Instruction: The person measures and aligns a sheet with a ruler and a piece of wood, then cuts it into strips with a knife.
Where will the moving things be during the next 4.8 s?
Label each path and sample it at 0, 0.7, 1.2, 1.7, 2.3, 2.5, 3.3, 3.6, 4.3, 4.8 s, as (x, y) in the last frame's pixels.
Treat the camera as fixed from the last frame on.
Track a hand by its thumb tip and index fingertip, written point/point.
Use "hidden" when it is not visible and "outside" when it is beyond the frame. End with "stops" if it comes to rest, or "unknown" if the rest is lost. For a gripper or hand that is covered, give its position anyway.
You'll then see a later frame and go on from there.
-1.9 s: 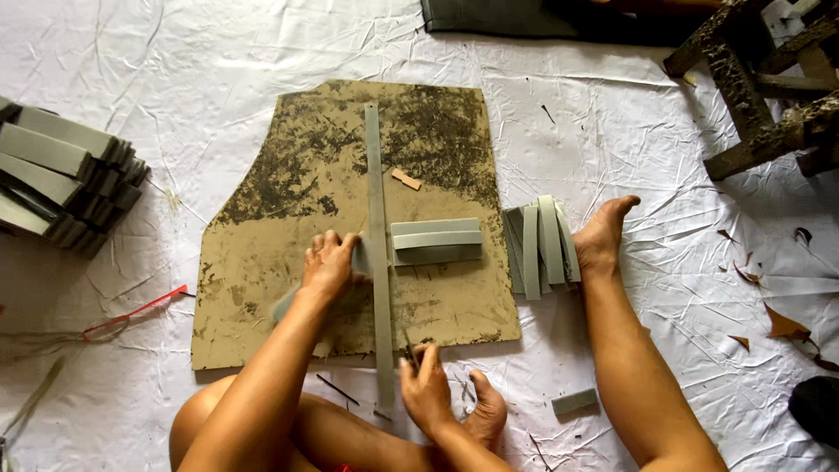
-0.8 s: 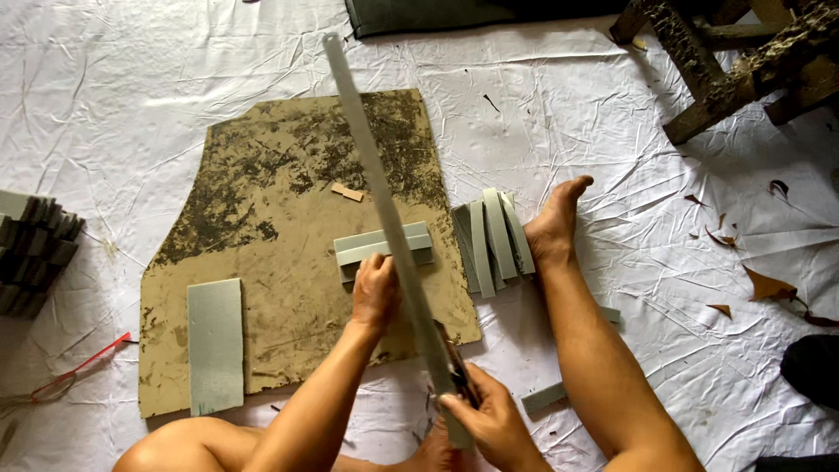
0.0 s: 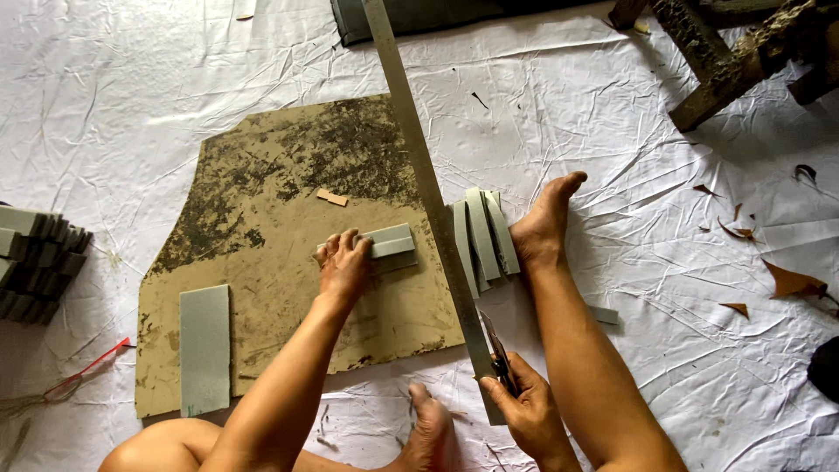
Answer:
long steel ruler: (431, 203) (468, 222) (496, 203) (405, 231) (364, 252) (321, 268) (312, 269) (308, 264) (301, 264) (302, 267)
dark-handled knife: (499, 357) (511, 347) (530, 337) (467, 354) (421, 359) (375, 362) (358, 199) (376, 195) (337, 203) (344, 219)
small notched wooden gauge: (332, 198) (332, 198) (332, 198) (332, 198) (332, 198) (332, 198) (328, 206) (346, 201) (321, 228) (297, 254)
short grey foam sheet: (372, 254) (372, 254) (369, 252) (360, 235) (327, 251) (310, 262) stops
narrow grey foam strip: (368, 249) (388, 364) (379, 367) stops
left hand: (367, 266)/(370, 242) (393, 369)/(394, 333) (448, 265)/(439, 236) (330, 311)/(343, 281) (334, 295)/(366, 268) (316, 308)/(302, 254) (325, 307)/(312, 252) (322, 307)/(309, 250) (318, 280)/(302, 242) (307, 251)/(312, 251)
right hand: (485, 378)/(480, 367) (491, 367)/(493, 362) (509, 357)/(513, 346) (450, 380)/(447, 361) (406, 385)/(402, 372) (362, 386)/(357, 368) (355, 212)/(357, 201) (365, 213)/(371, 207) (338, 224)/(337, 217) (326, 258)/(322, 243)

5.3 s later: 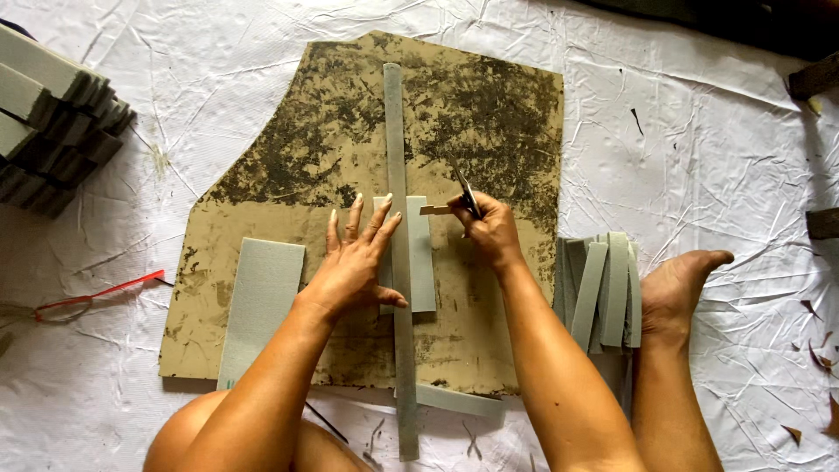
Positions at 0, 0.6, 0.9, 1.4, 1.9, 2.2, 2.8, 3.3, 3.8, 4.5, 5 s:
dark-handled knife: (468, 197) (448, 194) (445, 194) (447, 198) (459, 263) (459, 281) (449, 279) (448, 280) (465, 243) (446, 197) (447, 200)
small notched wooden gauge: (437, 210) (430, 207) (429, 206) (428, 205) (439, 275) (439, 292) (436, 293) (436, 292) (444, 254) (428, 209) (427, 210)
right hand: (450, 212)/(448, 206) (450, 213)/(442, 204) (456, 216)/(442, 206) (456, 216)/(442, 207) (462, 280)/(453, 273) (463, 298)/(453, 290) (462, 298)/(455, 294) (460, 296)/(456, 295) (462, 262)/(456, 259) (445, 214)/(442, 210) (450, 217)/(442, 212)

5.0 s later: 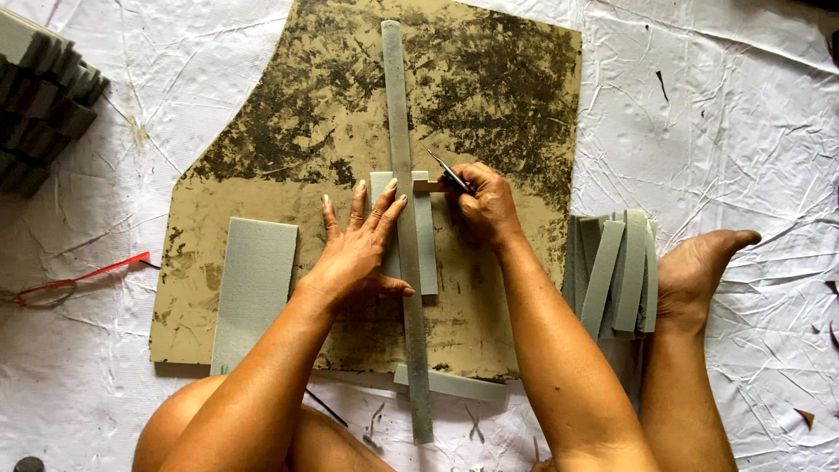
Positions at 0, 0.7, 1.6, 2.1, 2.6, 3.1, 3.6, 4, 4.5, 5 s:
dark-handled knife: (451, 174) (464, 257) (504, 242) (421, 188) (407, 229) (443, 382) (456, 269) (487, 395) (564, 431) (593, 308)
small notched wooden gauge: (429, 186) (441, 269) (465, 246) (469, 253) stops
short grey foam sheet: (404, 233) (404, 233) (404, 233) (404, 233) (404, 233) (404, 233) (384, 232) (382, 236) stops
narrow grey foam strip: (450, 385) (450, 385) (450, 385) (450, 385) (450, 385) (450, 385) (450, 385) (446, 385) (537, 401) (564, 268)
narrow grey foam strip: hidden hidden hidden hidden hidden (436, 241) (430, 241) (444, 377) (530, 394) (543, 259)
left hand: (410, 299)/(401, 199) (412, 285)/(401, 200) (410, 285)/(401, 198) (388, 244)/(408, 202) (385, 240)/(408, 200) (411, 291)/(405, 195) stops
right hand: (454, 193)/(446, 187) (469, 274)/(457, 266) (487, 253)/(490, 244) (425, 221)/(431, 181) (418, 238)/(416, 187) (445, 410)/(447, 370) (440, 286)/(449, 280) (481, 413)/(483, 385) (545, 459)/(559, 440) (560, 312)/(589, 308)

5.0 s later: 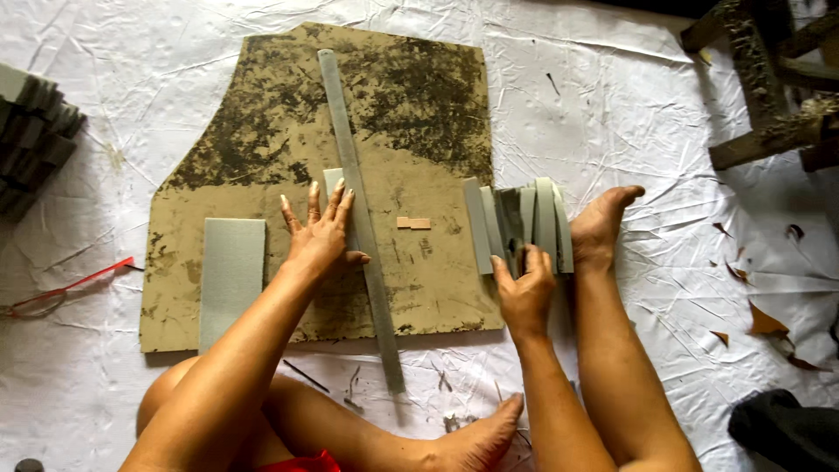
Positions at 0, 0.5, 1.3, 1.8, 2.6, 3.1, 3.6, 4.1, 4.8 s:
long steel ruler: (361, 220) (363, 226) (361, 224) (361, 224) (361, 221) (422, 206) (407, 203) (359, 237) (326, 244)
dark-handled knife: (516, 252) (387, 313) (381, 317) (379, 316) (380, 316) (438, 315) (428, 302) (391, 327) (360, 331)
long grey foam sheet: (232, 283) (237, 285) (308, 239) (306, 236) (308, 235) (305, 237) (284, 245) stops
short grey foam sheet: (338, 216) (338, 216) (338, 216) (338, 216) (338, 216) (353, 219) (285, 196) (270, 206) (266, 209)
left hand: (369, 262)/(349, 197) (262, 262)/(198, 223) (301, 216)/(267, 189) (294, 211)/(264, 185) (292, 215)/(268, 168) (348, 261)/(375, 232) (324, 208)/(304, 180) (307, 199)/(281, 183) (313, 207)/(304, 186)
right hand: (492, 259)/(514, 253) (366, 337)/(394, 309) (365, 337)/(383, 306) (366, 337)/(384, 305) (366, 337)/(384, 306) (412, 329)/(426, 312) (405, 324)/(419, 304) (370, 345)/(388, 319) (339, 353)/(360, 324)

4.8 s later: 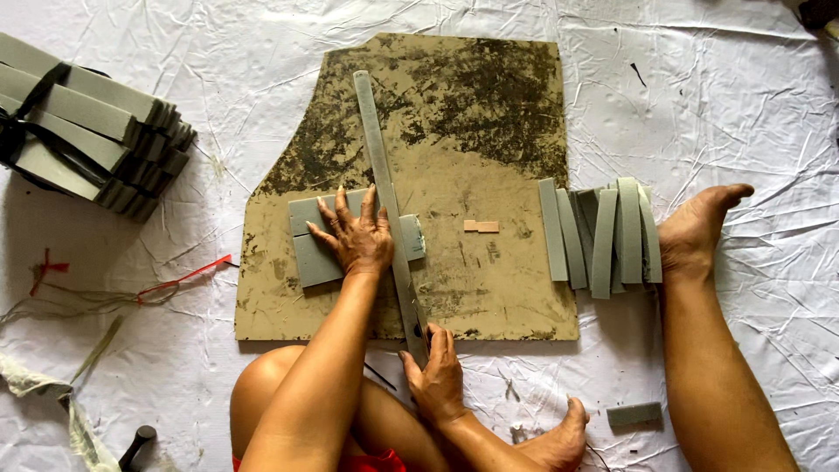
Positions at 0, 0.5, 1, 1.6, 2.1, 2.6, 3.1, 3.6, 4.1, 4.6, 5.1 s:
long steel ruler: (393, 246) (398, 245) (399, 247) (399, 247) (399, 247) (399, 247) (418, 218) (514, 213) (506, 219) (477, 238) (462, 243)
dark-handled knife: (425, 333) (436, 323) (409, 231) (423, 331) (428, 232) (348, 259) (474, 344) (561, 366) (551, 354) (531, 372) (501, 360)
short grey foam sheet: (340, 212) (339, 212) (339, 212) (339, 212) (339, 212) (339, 212) (345, 210) (344, 209) (344, 206) (400, 254) (409, 243)
small grey foam offcut: hidden hidden hidden (413, 239) (414, 231) (201, 303) (44, 402) stops
left hand: (382, 211)/(374, 190) (393, 214)/(376, 188) (398, 254)/(389, 198) (397, 262)/(386, 201) (393, 259)/(383, 199) (384, 255)/(370, 201) (370, 243)/(331, 201) (463, 313)/(445, 250) (422, 214)/(361, 178) (398, 297)/(397, 240) (415, 298)/(389, 225)
right hand: (405, 353)/(425, 326) (416, 336)/(437, 315) (419, 259)/(421, 221) (429, 359)/(425, 309) (418, 241)/(434, 234) (326, 306)/(346, 290) (461, 360)/(464, 361) (537, 386)/(541, 373) (531, 373)/(537, 365) (512, 387)/(522, 374) (481, 374)/(499, 363)

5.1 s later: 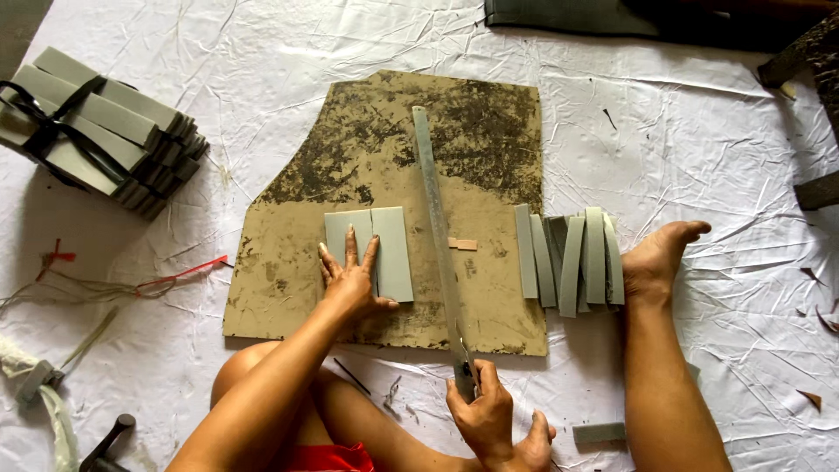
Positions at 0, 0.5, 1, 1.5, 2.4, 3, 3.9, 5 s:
long steel ruler: (443, 260) (423, 239) (413, 242) stops
dark-handled knife: (469, 368) (434, 329) (432, 327) (480, 228) (444, 176) (442, 178) (445, 241) (451, 192)
small notched wooden gauge: (463, 244) (463, 244) (463, 244) (454, 242) (427, 184) (427, 186) (432, 250) (436, 201)
long grey foam sheet: (350, 258) (375, 228) (376, 226) stops
short grey foam sheet: (392, 254) (408, 223) (416, 225) stops
left hand: (394, 306)/(374, 236) (407, 283)/(389, 211) (403, 282)/(396, 213) (412, 277)/(405, 212) (408, 280)/(408, 211) (411, 280)/(410, 211) stops
right hand: (450, 381)/(467, 370) (417, 343)/(437, 331) (422, 329)/(439, 320) (463, 242)/(468, 236) (438, 184)/(440, 183) (439, 187)/(438, 183) (448, 253)/(444, 248) (450, 206)/(446, 205)

